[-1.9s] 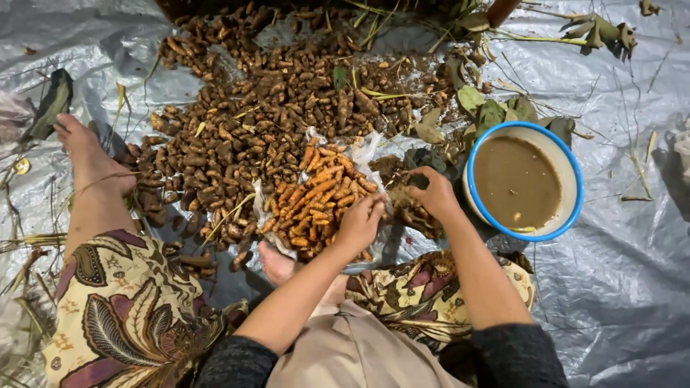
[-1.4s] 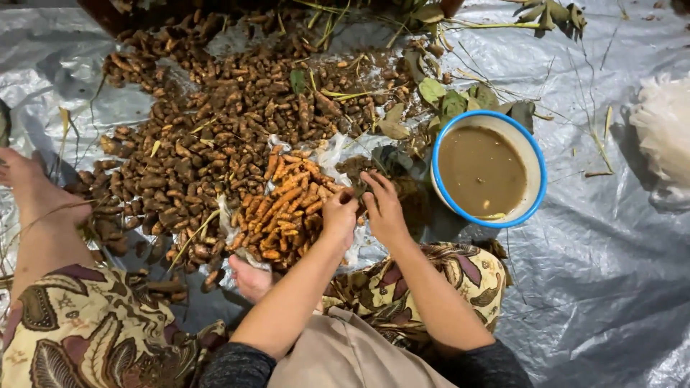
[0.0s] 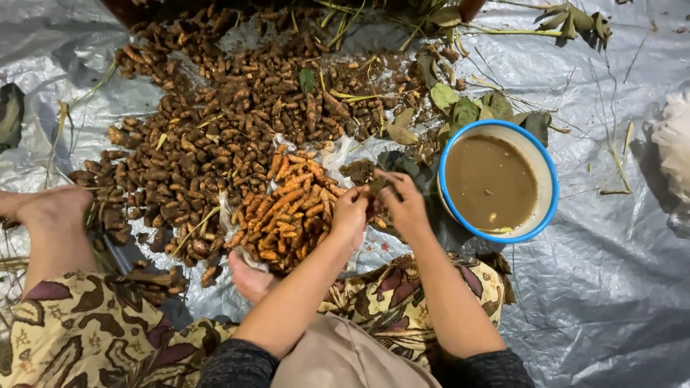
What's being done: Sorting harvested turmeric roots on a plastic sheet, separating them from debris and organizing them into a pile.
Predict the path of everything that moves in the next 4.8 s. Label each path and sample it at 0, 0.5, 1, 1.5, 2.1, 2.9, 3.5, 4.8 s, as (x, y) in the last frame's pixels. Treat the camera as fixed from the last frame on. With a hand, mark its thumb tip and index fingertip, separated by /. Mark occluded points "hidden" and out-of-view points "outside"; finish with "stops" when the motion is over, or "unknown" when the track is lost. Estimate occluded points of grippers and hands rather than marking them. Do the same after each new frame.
dark crumpled leaf: (385, 189) (382, 191) (392, 185) (404, 173) (398, 184) (383, 189) (400, 172) (369, 184)
small turmeric root: (365, 192) (366, 194) (373, 194) (381, 191) (377, 183) (366, 193) (372, 199) (354, 186)
left hand: (365, 188)/(369, 189) (369, 191)/(370, 191) (369, 191)/(370, 191) (375, 190)/(378, 197) (380, 187)/(379, 183) (367, 188)/(369, 192) (374, 200)/(370, 197) (356, 192)/(350, 184)
right hand: (381, 192)/(377, 173) (375, 189)/(372, 177) (384, 186)/(378, 180) (403, 169)/(398, 182) (393, 171)/(388, 176) (372, 190)/(377, 183) (397, 166)/(390, 177) (365, 183)/(358, 173)

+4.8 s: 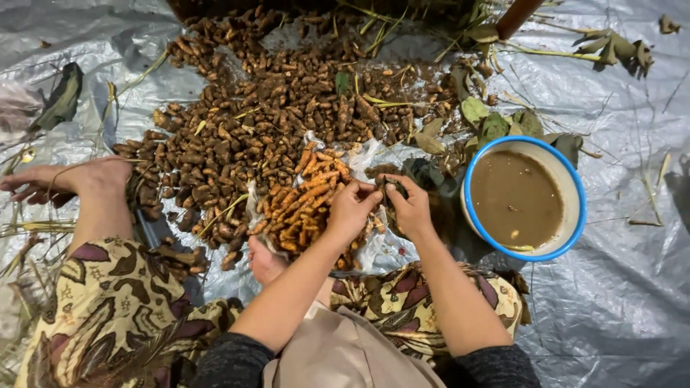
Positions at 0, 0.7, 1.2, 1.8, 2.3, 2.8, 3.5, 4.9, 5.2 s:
dark crumpled leaf: (392, 190) (399, 191) (408, 190) (414, 181) (400, 190) (399, 190) (446, 172) (461, 181) (437, 179)
small turmeric root: (377, 191) (379, 194) (389, 191) (392, 197) (384, 194) (380, 193) (313, 177) hidden hidden
muddy turmeric root: hidden hidden hidden hidden hidden hidden hidden (456, 158) (409, 183)
left hand: (378, 196)/(374, 188) (384, 197)/(384, 189) (386, 191)/(390, 192) (393, 199)/(394, 205) (386, 196)/(380, 195) (379, 188)/(375, 198) (322, 172)/(322, 170) (357, 194)/(357, 184) (413, 198)/(409, 174)
right hand: (388, 188)/(383, 178) (382, 192)/(388, 187) (392, 186)/(396, 183) (412, 171)/(405, 183) (390, 185)/(391, 188) (384, 187)/(386, 191) (443, 169)/(443, 154) (481, 151)/(473, 152) (427, 171)/(424, 169)

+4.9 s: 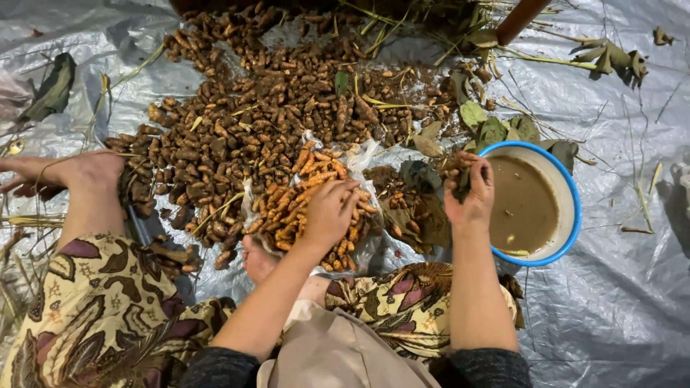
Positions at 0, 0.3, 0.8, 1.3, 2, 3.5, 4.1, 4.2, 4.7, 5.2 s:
dark crumpled leaf: (461, 185) (437, 183) (407, 187) (406, 189) (417, 178) (415, 189) (404, 192) (412, 188) stops
muddy turmeric root: (457, 163) (409, 186) (389, 188) (386, 190) (396, 192) (391, 194) stops
left hand: (356, 195)/(357, 185) (413, 201)/(410, 177) (390, 194)/(384, 188) (387, 196)/(392, 197) (386, 195)/(389, 192) (380, 186)/(381, 187) (385, 190)/(382, 188) (388, 195)/(384, 189) (394, 200)/(387, 188) (387, 202)/(385, 189)
right hand: (482, 157)/(474, 158) (427, 175)/(424, 172) (398, 181)/(395, 173) (394, 182)/(397, 180) (419, 167)/(408, 178) (407, 175)/(407, 187) (398, 186)/(398, 181) (402, 183)/(405, 178) (405, 176)/(405, 182) (402, 180)/(399, 183)

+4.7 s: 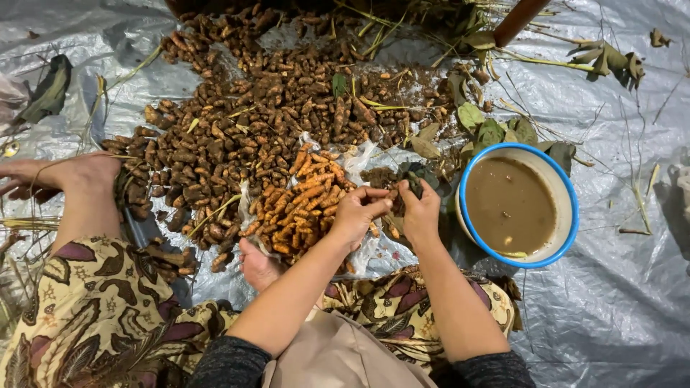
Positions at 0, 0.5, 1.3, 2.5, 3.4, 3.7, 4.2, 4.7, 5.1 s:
dark crumpled leaf: (412, 186) (410, 188) (421, 181) (421, 181) (399, 192) (406, 189) (413, 187) (410, 187) (421, 179)
muddy turmeric root: (392, 194) (387, 195) (369, 192) (276, 197) hidden hidden hidden hidden hidden
slender turmeric root: hidden hidden hidden hidden (377, 200) (376, 194) (391, 205) (388, 205) (372, 198)
left hand: (392, 204)/(385, 191) (385, 205)/(383, 192) (362, 184)/(370, 177) (284, 196)/(277, 191) (390, 212)/(382, 198) (372, 199)/(370, 197) (383, 206)/(385, 207) (382, 209)/(382, 200) (372, 202)/(371, 203)
right hand: (403, 180)/(403, 186) (400, 184)/(397, 187) (378, 204)/(373, 205) (415, 224)/(428, 210) (384, 194)/(387, 192) (416, 176)/(391, 183) (405, 181)/(395, 184) (406, 182)/(393, 190) (377, 203)/(379, 195)

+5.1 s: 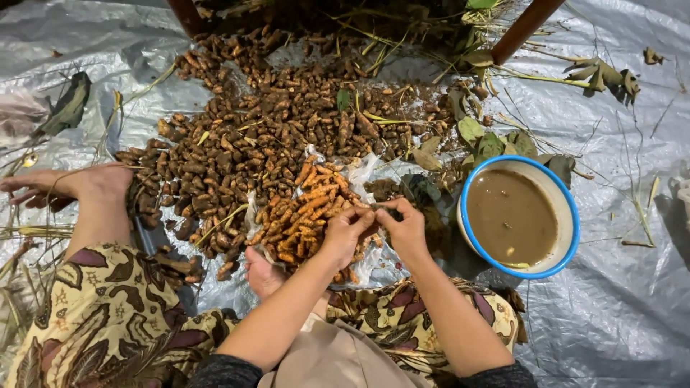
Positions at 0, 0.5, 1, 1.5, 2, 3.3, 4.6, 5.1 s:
slender turmeric root: (373, 208) (376, 217) (279, 208) (283, 210) hidden hidden hidden hidden
thin turmeric piece: hidden hidden hidden hidden hidden (387, 204) (395, 203) (372, 209)
olive-brown wilted leaf: (410, 238) (410, 238) (410, 238) (416, 224) (420, 229) stops
left hand: (373, 212)/(372, 213) (373, 213)/(371, 216) (287, 203)/(279, 200) (292, 205)/(289, 202) (386, 242)/(386, 235) (372, 217)/(376, 208) (383, 218)/(381, 200) (376, 218)/(375, 224)
right hand: (378, 213)/(380, 206) (385, 204)/(383, 209) (398, 243)/(412, 237) (422, 207)/(423, 197) (430, 218)/(425, 214) (413, 203)/(407, 192) (408, 206)/(413, 198) (378, 208)/(375, 202)

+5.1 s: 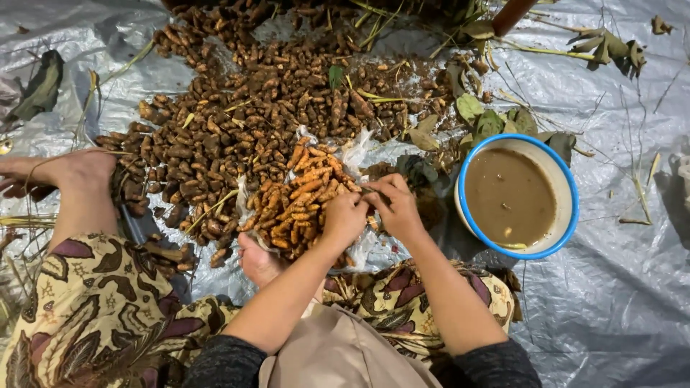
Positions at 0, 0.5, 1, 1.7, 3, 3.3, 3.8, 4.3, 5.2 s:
thin turmeric piece: (362, 194) (321, 185) (281, 201) hidden hidden hidden hidden hidden hidden
short turmeric root: hidden hidden hidden hidden (351, 206) (363, 216) (369, 224) (355, 219) (348, 220)
left hand: (367, 203)/(366, 209) (326, 185)/(325, 178) (287, 205)/(278, 201) (301, 199)/(301, 196) (357, 214)/(357, 209) (359, 217)/(358, 213) (367, 225)/(365, 222) (348, 222)/(350, 220) (348, 223)/(347, 223)
right hand: (369, 193)/(365, 187) (433, 175)/(433, 161) (418, 195)/(412, 194) (379, 202)/(383, 187) (362, 205)/(356, 192) (379, 192)/(373, 195) (376, 199)/(370, 202) (368, 204)/(366, 208) (353, 214)/(352, 212)

